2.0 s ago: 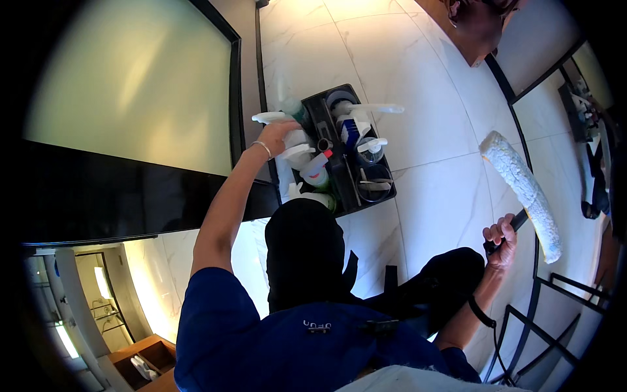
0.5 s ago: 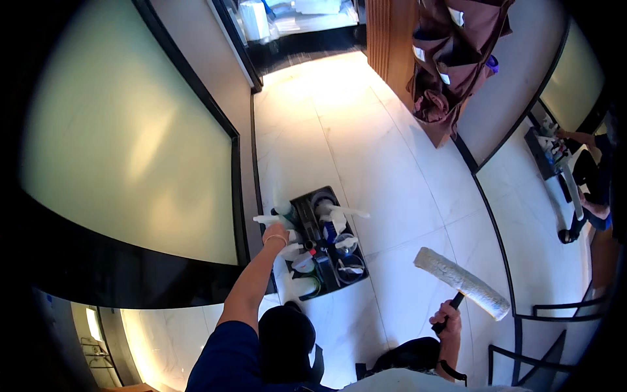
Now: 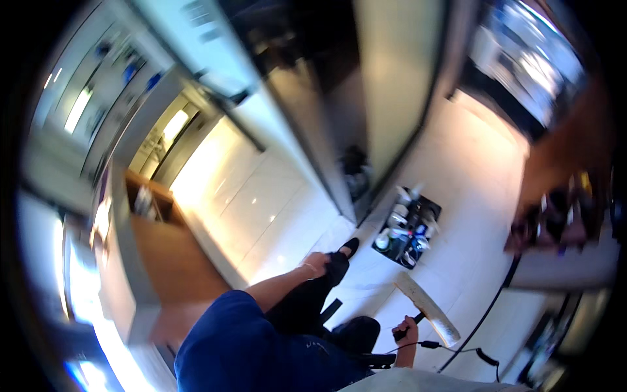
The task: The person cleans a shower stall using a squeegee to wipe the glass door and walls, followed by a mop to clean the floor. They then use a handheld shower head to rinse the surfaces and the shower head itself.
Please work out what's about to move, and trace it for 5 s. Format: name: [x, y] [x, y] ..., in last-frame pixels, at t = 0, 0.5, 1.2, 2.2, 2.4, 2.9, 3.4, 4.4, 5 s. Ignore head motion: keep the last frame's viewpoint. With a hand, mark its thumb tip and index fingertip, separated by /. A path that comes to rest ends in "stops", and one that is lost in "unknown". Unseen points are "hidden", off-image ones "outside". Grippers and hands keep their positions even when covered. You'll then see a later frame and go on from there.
T-shaped squeegee with white fleece sleeve: [426, 309] [293, 229] [180, 141] [242, 61] [269, 44] [295, 28] [309, 22] [258, 12] [248, 55]
frosted glass shower door: hidden hidden hidden [312, 46] [312, 46] [291, 42] [219, 78] [235, 118] [235, 118]
left hand: [323, 266]/[327, 263] [233, 354]/[234, 353] [174, 246]/[175, 247] [209, 45]/[213, 39] [232, 23]/[239, 18] outside outside [317, 19]/[320, 21] [316, 37]/[318, 40]
right hand: [407, 317]/[410, 324] [289, 247]/[296, 251] [177, 156]/[179, 156] [233, 69]/[234, 70] [246, 60]/[246, 61] [286, 32]/[289, 34] [298, 25]/[299, 28] [262, 16]/[265, 18] [255, 54]/[256, 54]

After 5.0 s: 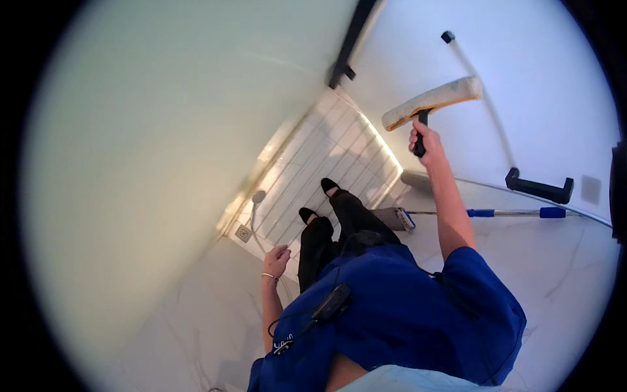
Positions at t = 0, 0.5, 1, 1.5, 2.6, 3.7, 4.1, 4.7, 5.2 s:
T-shaped squeegee with white fleece sleeve: [428, 105] [413, 168] [421, 172] [380, 110] [371, 103] [385, 100] [394, 91] [393, 98] [395, 83]
left hand: [287, 251]/[284, 246] [306, 246]/[302, 242] [330, 175]/[330, 173] [310, 148]/[310, 145] [307, 161]/[306, 158] [314, 159]/[312, 156] stops
right hand: [417, 120]/[415, 126] [398, 170]/[399, 176] [411, 165]/[410, 169] [364, 111]/[366, 115] [359, 106]/[361, 110] [370, 106]/[373, 109] [381, 97]/[384, 102] [386, 97]/[384, 103] [388, 85]/[387, 90]

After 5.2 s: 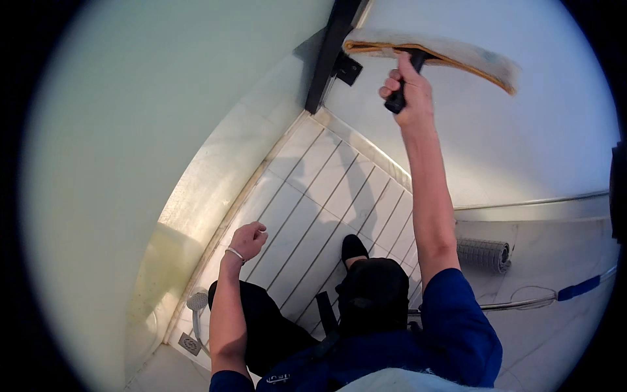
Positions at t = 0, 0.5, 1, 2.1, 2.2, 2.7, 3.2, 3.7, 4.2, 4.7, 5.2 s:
T-shaped squeegee with white fleece sleeve: [423, 53] [416, 103] [406, 81] [331, 91] [318, 81] [214, 233] [209, 243] [154, 336] [171, 307] [220, 223] [187, 306]
handheld shower head: [197, 303] [197, 303] [197, 303] [197, 303] [197, 303] [197, 303] [208, 282] [248, 329] [260, 333] [261, 315] [274, 309]
left hand: [266, 236]/[263, 231] [268, 235]/[265, 230] [266, 236]/[263, 231] [277, 251]/[275, 245] [279, 256]/[277, 250] [232, 308]/[231, 303] [204, 312]/[202, 310] [264, 354]/[261, 354] [270, 351]/[268, 355] [269, 335]/[265, 339] [277, 330]/[271, 331]
right hand: [409, 57]/[407, 71] [404, 109]/[402, 125] [374, 101]/[379, 114] [317, 120]/[320, 126] [300, 115]/[303, 121] [212, 257]/[217, 254] [216, 261]/[222, 259] [176, 346]/[178, 342] [188, 313]/[180, 307] [238, 243]/[240, 230] [191, 312]/[195, 310]

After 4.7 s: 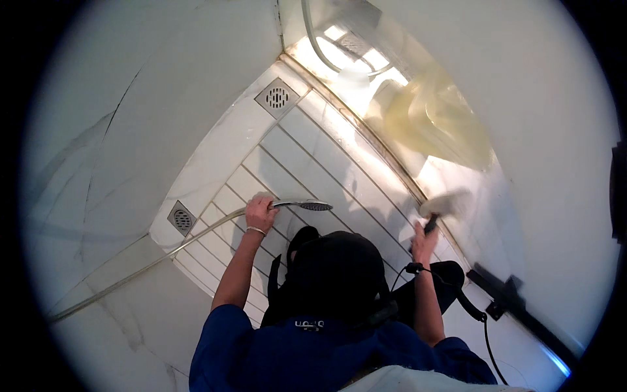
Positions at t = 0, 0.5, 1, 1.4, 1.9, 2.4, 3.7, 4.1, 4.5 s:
T-shaped squeegee with white fleece sleeve: [441, 208] [339, 115] [436, 222] [408, 215] [328, 97] [441, 223] [454, 251] [411, 197] [426, 260]
handheld shower head: [307, 205] [314, 223] [319, 224] [327, 225] stops
left hand: [276, 210]/[271, 203] [284, 220]/[284, 213] [297, 213]/[299, 207] [316, 207]/[317, 202] [270, 156]/[269, 157] [302, 151]/[301, 149] [440, 251]/[444, 250] [433, 257]/[442, 259] [436, 262]/[443, 262]
right hand: [419, 221]/[426, 223] [330, 120]/[330, 124] [432, 230]/[430, 232] [399, 220]/[398, 223] [331, 110]/[331, 111] [439, 232]/[438, 236] [447, 253]/[444, 255] [406, 205]/[406, 207] [418, 271]/[421, 269]

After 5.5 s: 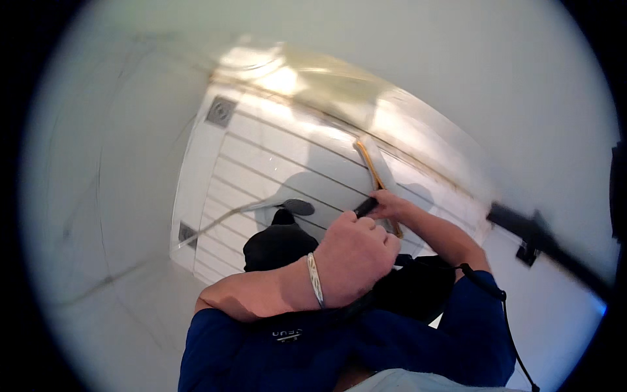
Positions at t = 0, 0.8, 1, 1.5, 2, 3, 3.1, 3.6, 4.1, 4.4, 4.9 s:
T-shaped squeegee with white fleece sleeve: [378, 178] [327, 173] [352, 186] [413, 228] [395, 291] [370, 302] [377, 316] [301, 263] [248, 264] [255, 266] [267, 281]
left hand: [380, 258]/[383, 251] [335, 308]/[345, 286] [372, 338]/[387, 336] [408, 303]/[414, 304] [375, 315]/[374, 319] [356, 328]/[356, 326] [353, 332]/[352, 330] [333, 331]/[333, 330] [314, 332]/[314, 332] [297, 337]/[297, 337] [306, 324]/[304, 322]
right hand: [365, 190]/[361, 196] [328, 187]/[338, 192] [353, 200]/[361, 208] [414, 244]/[419, 236] [388, 300]/[388, 297] [364, 302]/[360, 301] [371, 311]/[367, 309] [292, 260]/[287, 260] [238, 258]/[235, 260] [250, 260]/[248, 257] [260, 272]/[251, 267]

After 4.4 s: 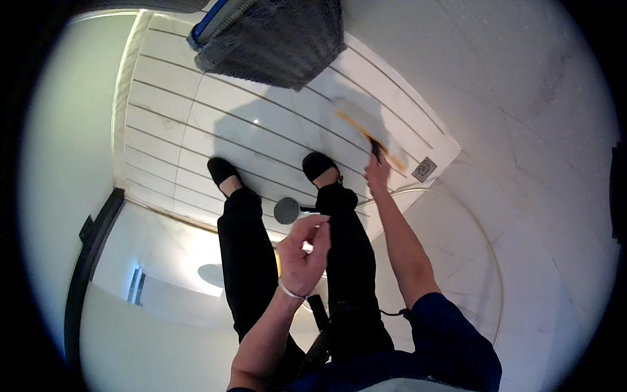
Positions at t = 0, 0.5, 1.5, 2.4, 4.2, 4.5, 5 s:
T-shaped squeegee with white fleece sleeve: [371, 135] [362, 128] [531, 216] [553, 110] hidden [595, 271] [560, 164]
left hand: [323, 229]/[325, 220] [309, 213]/[311, 207] [251, 218]/[253, 216] unknown
right hand: [371, 157]/[374, 150] [362, 161]/[371, 163] [504, 232]/[512, 230] [512, 177]/[537, 161] unknown

